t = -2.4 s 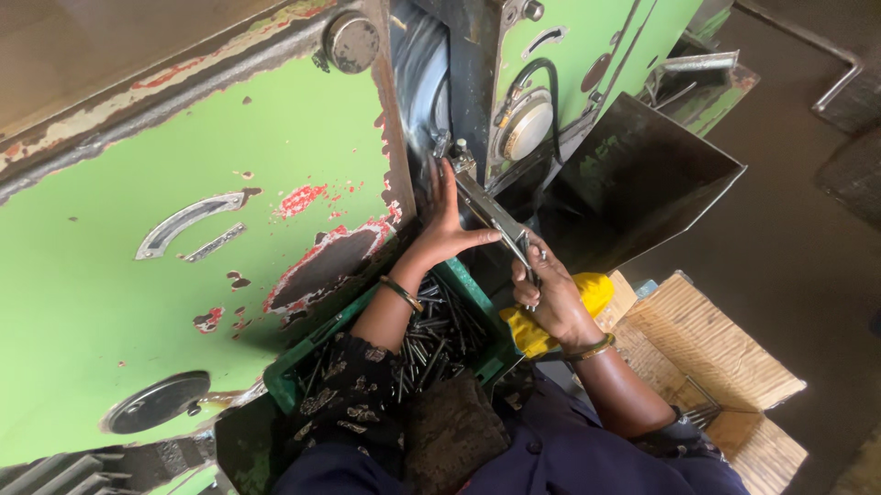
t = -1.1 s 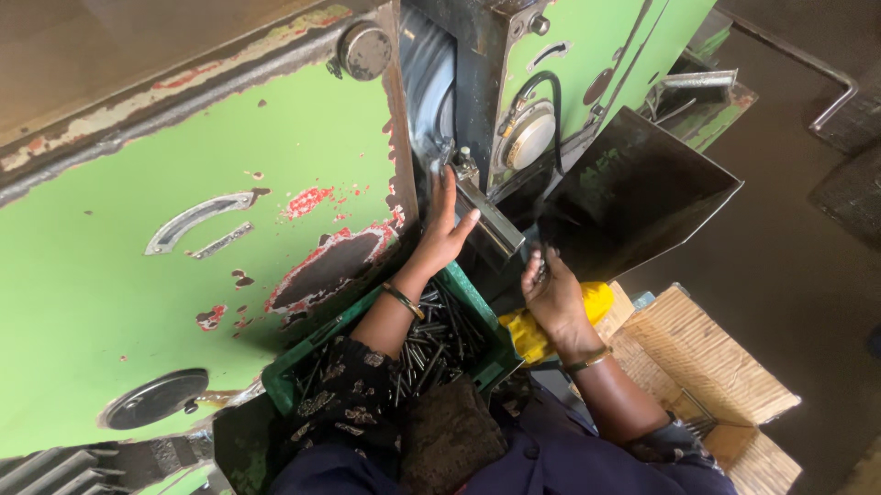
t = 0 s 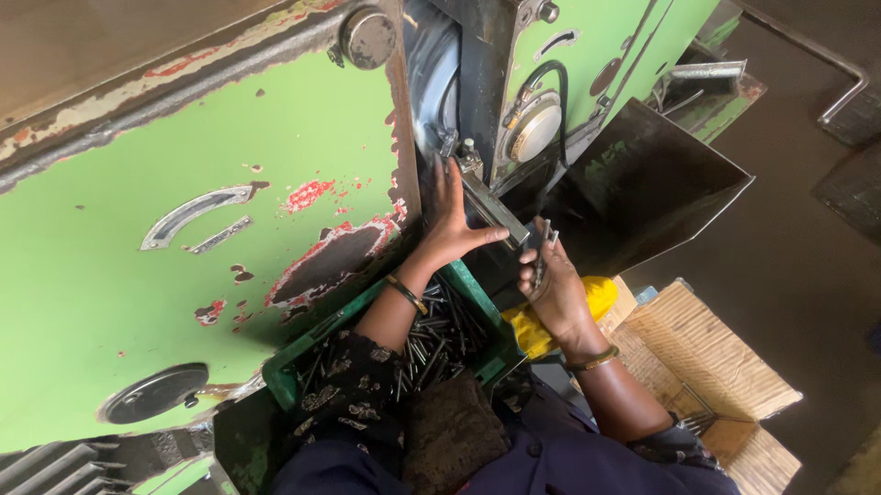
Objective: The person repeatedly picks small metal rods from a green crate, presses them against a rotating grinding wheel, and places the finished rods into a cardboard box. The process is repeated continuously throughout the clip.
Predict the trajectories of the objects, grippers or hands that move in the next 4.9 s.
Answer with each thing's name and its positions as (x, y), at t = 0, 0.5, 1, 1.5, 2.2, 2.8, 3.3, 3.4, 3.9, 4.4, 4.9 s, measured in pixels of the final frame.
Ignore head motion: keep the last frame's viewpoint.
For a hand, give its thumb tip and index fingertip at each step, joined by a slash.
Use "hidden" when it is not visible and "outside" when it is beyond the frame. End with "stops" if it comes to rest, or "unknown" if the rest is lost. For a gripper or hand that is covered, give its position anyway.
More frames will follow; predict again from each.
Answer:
handful of small metal rods: (541, 256) (539, 263) (544, 256) (545, 259) (546, 271) (515, 248) hidden hidden hidden hidden hidden
left hand: (497, 228)/(447, 159) (489, 212)/(449, 158) (491, 214)/(448, 155) (484, 205)/(449, 158) (494, 220)/(448, 159) (482, 203)/(450, 157) (488, 211)/(450, 159) (479, 200)/(451, 158) (498, 227)/(449, 155) (487, 210)/(451, 158) (478, 200)/(452, 158)
right hand: (551, 243)/(539, 221) (553, 243)/(525, 234) (544, 249)/(539, 251) (546, 244)/(535, 239) (561, 244)/(543, 241) (537, 257)/(536, 256) (542, 253)/(533, 252) stops

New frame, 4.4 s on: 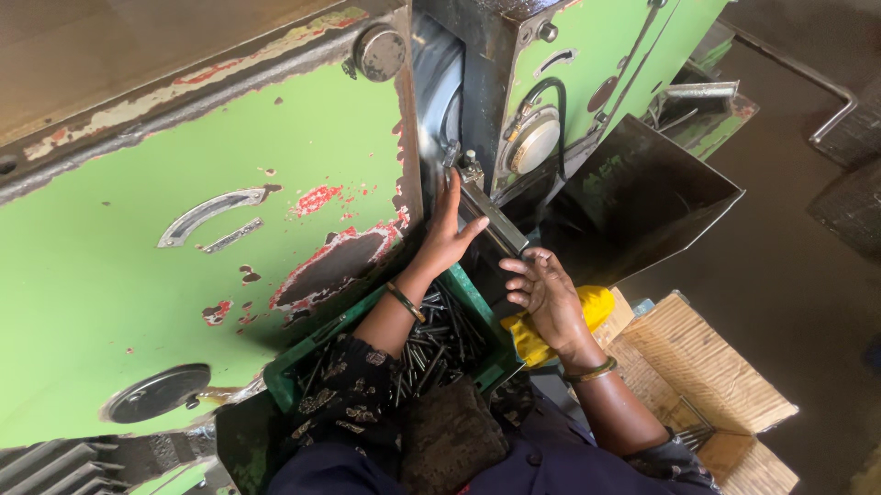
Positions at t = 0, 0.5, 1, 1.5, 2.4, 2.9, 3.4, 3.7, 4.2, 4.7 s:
left hand: (486, 220)/(451, 169) (477, 210)/(452, 169) (464, 201)/(452, 169) (454, 192)/(449, 172) (455, 192)/(449, 186) (511, 218)/(513, 211) (532, 262)/(537, 248) (526, 255)/(523, 252) (522, 256)/(518, 254) (581, 310)/(589, 303)
right hand: (544, 259)/(529, 255) (544, 259)/(528, 255) (541, 259)/(524, 255) (537, 262)/(523, 260) (530, 262)/(517, 259) (544, 270)/(529, 261) (695, 356)/(684, 348) (695, 393)/(685, 385) (657, 438)/(654, 426) (609, 426)/(605, 417)

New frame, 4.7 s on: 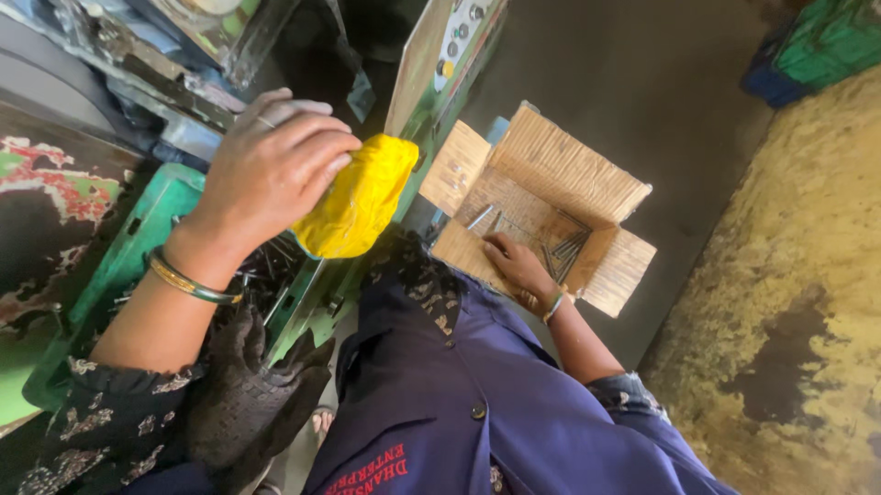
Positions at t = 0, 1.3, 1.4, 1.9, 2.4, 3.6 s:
bunch of shiny metal rods: (566, 252) (544, 267) (545, 272) (540, 260) (544, 266) (536, 245)
left hand: (344, 158)/(349, 146) (441, 284)/(462, 250) (440, 287)/(463, 253) (429, 297)/(454, 266) (423, 300)/(448, 274) (423, 297)/(447, 271)
right hand: (487, 248)/(486, 240) (543, 228)/(545, 222) (551, 234)/(552, 229) (551, 245)/(546, 235) (556, 265)/(538, 243) (531, 249)/(540, 239)

